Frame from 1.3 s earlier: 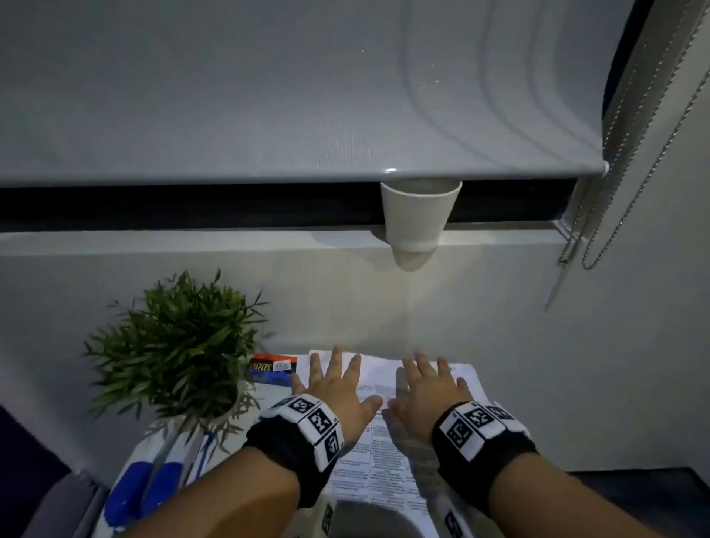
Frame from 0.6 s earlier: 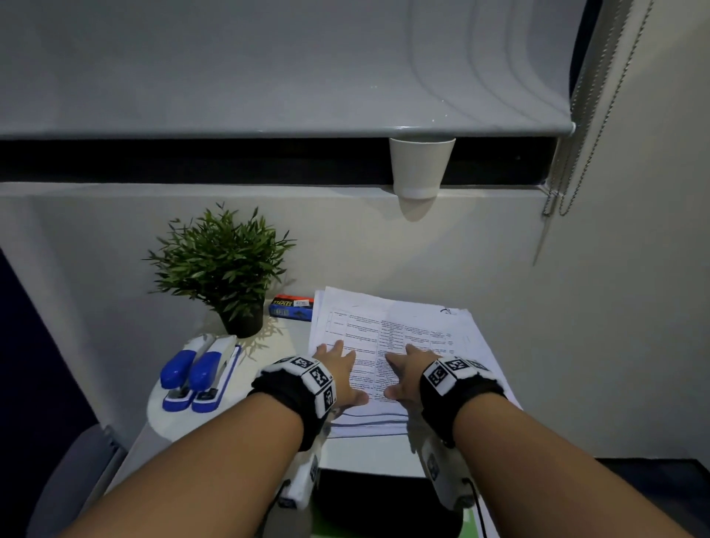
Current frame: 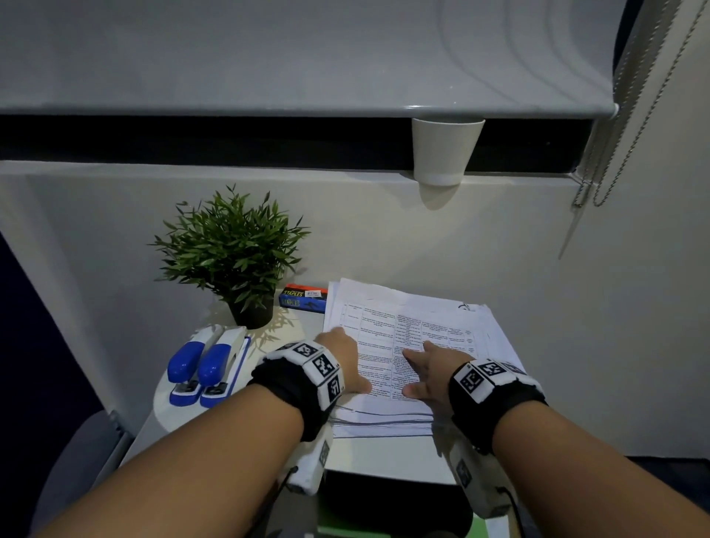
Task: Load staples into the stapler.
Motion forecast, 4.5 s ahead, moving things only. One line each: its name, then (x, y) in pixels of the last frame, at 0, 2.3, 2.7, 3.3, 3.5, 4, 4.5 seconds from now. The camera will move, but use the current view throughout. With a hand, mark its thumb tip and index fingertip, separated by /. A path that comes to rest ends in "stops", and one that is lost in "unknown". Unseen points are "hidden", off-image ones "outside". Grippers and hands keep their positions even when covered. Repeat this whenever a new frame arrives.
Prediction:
red and blue staple box: (304, 297) (311, 289) (317, 305) (297, 312) (294, 308) (292, 323) (292, 323)
left hand: (375, 386)/(347, 355) (319, 324)/(318, 314) (311, 340)/(322, 311) (297, 346)/(302, 339) (317, 336)/(327, 319) (316, 374)/(317, 367) (227, 337)/(251, 313)
right hand: (401, 389)/(404, 348) (411, 393)/(405, 351) (422, 390)/(417, 348) (422, 388)/(423, 358) (467, 347)/(481, 327) (457, 375)/(488, 367) (342, 346)/(356, 312)

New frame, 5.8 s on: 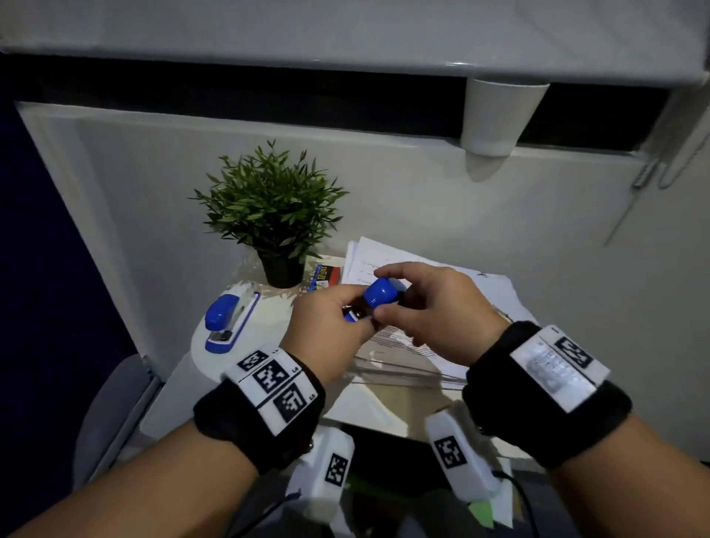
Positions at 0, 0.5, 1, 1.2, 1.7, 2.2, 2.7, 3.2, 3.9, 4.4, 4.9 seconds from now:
blue and white stapler: (375, 300) (455, 327) (470, 327) (464, 340) (452, 341) (446, 349) (452, 345) stops
red and blue staple box: (324, 277) (324, 277) (324, 277) (324, 277) (324, 277) (324, 277) (324, 277) (329, 286) (328, 308) (327, 314) (328, 328)
left hand: (385, 317)/(387, 290) (421, 337)/(423, 313) (409, 335)/(418, 307) (402, 342)/(407, 319) (390, 333)/(396, 315) (382, 329)/(387, 319) (366, 316)/(373, 304) (322, 314)/(331, 291) (340, 336)/(322, 322) (344, 327)/(319, 311) (356, 339)/(328, 329)
right hand: (372, 307)/(370, 277) (455, 293)/(458, 287) (519, 280)/(520, 271) (522, 294)/(518, 289) (529, 306)/(519, 298) (530, 343)/(518, 339) (410, 357)/(395, 331) (422, 354)/(399, 326) (423, 358)/(398, 326) (379, 345)/(373, 331) (350, 345)/(358, 363)

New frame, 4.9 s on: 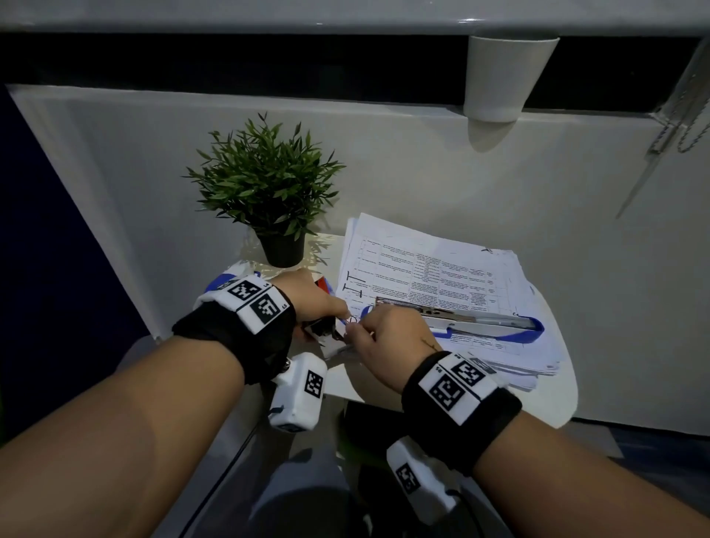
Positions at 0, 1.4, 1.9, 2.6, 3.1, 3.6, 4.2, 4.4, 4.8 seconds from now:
blue and white stapler: (455, 323) (455, 323) (455, 323) (455, 323) (455, 323) (404, 313) (396, 317) stops
red and blue staple box: (325, 305) (314, 335) (313, 329) (310, 284) (331, 252) (319, 249) (319, 249) (319, 249) (320, 257)
strip of staples: hidden hidden hidden (402, 288) (416, 291) (397, 304) stops
left hand: (353, 315)/(325, 306) (344, 324)/(317, 298) (345, 314)/(328, 318) (324, 290)/(301, 283) (334, 284)/(312, 277) (389, 311)/(387, 289) (386, 307)/(385, 295) (345, 276)/(347, 259) (315, 292)/(322, 274)
right hand: (346, 321)/(356, 339) (318, 339)/(339, 324) (325, 327)/(337, 314) (421, 287)/(414, 296) (435, 288)/(428, 293) (417, 303)/(410, 307) (409, 301)/(401, 296) stops

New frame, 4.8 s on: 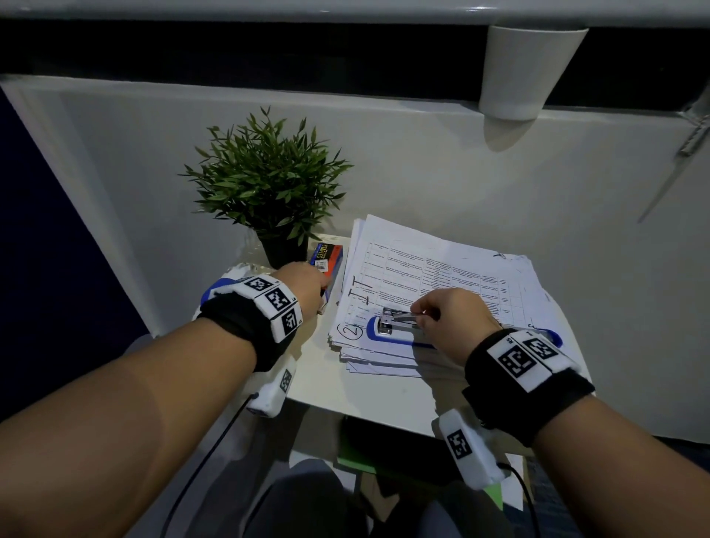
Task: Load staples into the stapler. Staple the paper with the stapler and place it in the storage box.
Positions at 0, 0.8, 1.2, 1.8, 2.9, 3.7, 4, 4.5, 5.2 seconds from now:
blue and white stapler: (406, 329) (406, 329) (408, 328) (482, 331) (434, 326) (431, 329) (450, 300) (484, 348) (475, 352)
printed paper marked "2 IT": (438, 283) (438, 283) (438, 283) (438, 283) (438, 283) (438, 283) (438, 283) (438, 283) (443, 300)
left hand: (319, 298)/(326, 279) (407, 316)/(402, 275) (393, 315)/(393, 305) (393, 316)/(394, 309) (391, 321)/(390, 305) (415, 350)/(397, 309) (440, 307)/(416, 284) (388, 279)/(387, 254) (359, 287)/(345, 280)
right hand: (422, 310)/(411, 307) (421, 311)/(412, 306) (419, 313)/(410, 309) (416, 326)/(398, 307) (441, 283)/(440, 251) (455, 328)/(473, 345) (465, 274)/(448, 321) (490, 307)/(473, 311) (477, 311)/(468, 317)

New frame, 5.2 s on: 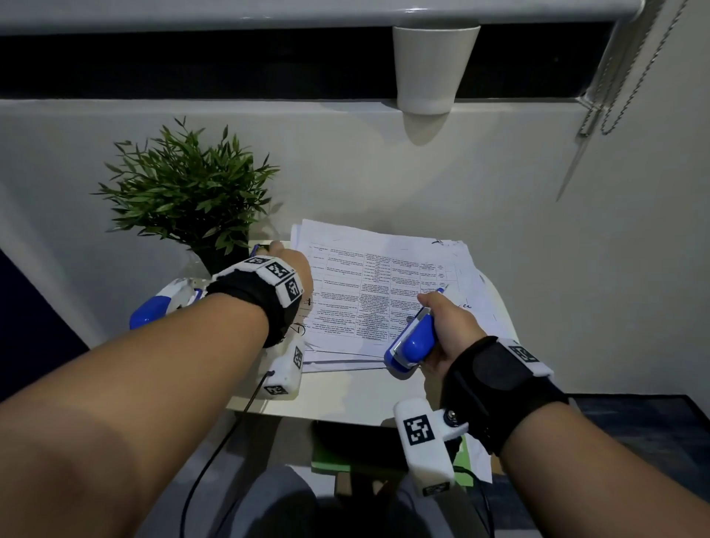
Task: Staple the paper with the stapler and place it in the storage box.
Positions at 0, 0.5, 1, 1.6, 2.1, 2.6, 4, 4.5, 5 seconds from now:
blue and white stapler: (414, 338) (413, 340) (415, 339) (416, 339) (422, 338) (520, 271) (440, 266) (444, 285) (432, 294)
printed paper marked "2 IT": (377, 293) (380, 291) (375, 289) (375, 292) (370, 289) (356, 277) (395, 433) (376, 435) (366, 443)
left hand: (303, 289)/(290, 284) (335, 296)/(304, 284) (309, 291)/(291, 277) (307, 283)/(301, 272) (305, 247)/(305, 224) (285, 169)/(302, 158) (401, 314)/(402, 315) (388, 313)/(392, 313) (378, 322)/(384, 326)
right hand: (412, 299)/(408, 305) (410, 300)/(405, 306) (414, 298)/(409, 306) (414, 300)/(409, 305) (433, 291)/(416, 297) (552, 205)/(521, 226) (401, 246)/(414, 242) (430, 224)/(427, 260) (427, 228)/(405, 274)

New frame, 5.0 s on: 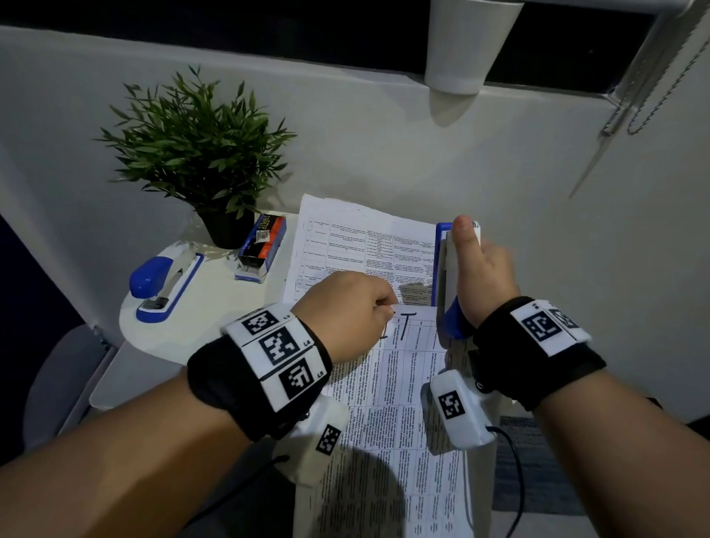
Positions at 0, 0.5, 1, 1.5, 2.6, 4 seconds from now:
blue and white stapler: (453, 277) (440, 270) (444, 269) (498, 257) (414, 356) (401, 422)
printed paper marked "2 IT": (388, 419) (379, 432) (363, 438) (385, 421) (350, 439) (337, 465)
left hand: (391, 302)/(396, 307) (457, 330)/(428, 299) (452, 323)/(427, 308) (405, 326)/(413, 304) (352, 322)/(363, 323) (327, 363)/(339, 373)
right hand: (458, 209)/(425, 256) (446, 209)/(421, 257) (469, 203)/(429, 250) (545, 201)/(504, 221) (398, 372)/(417, 353) (427, 438)/(428, 433)

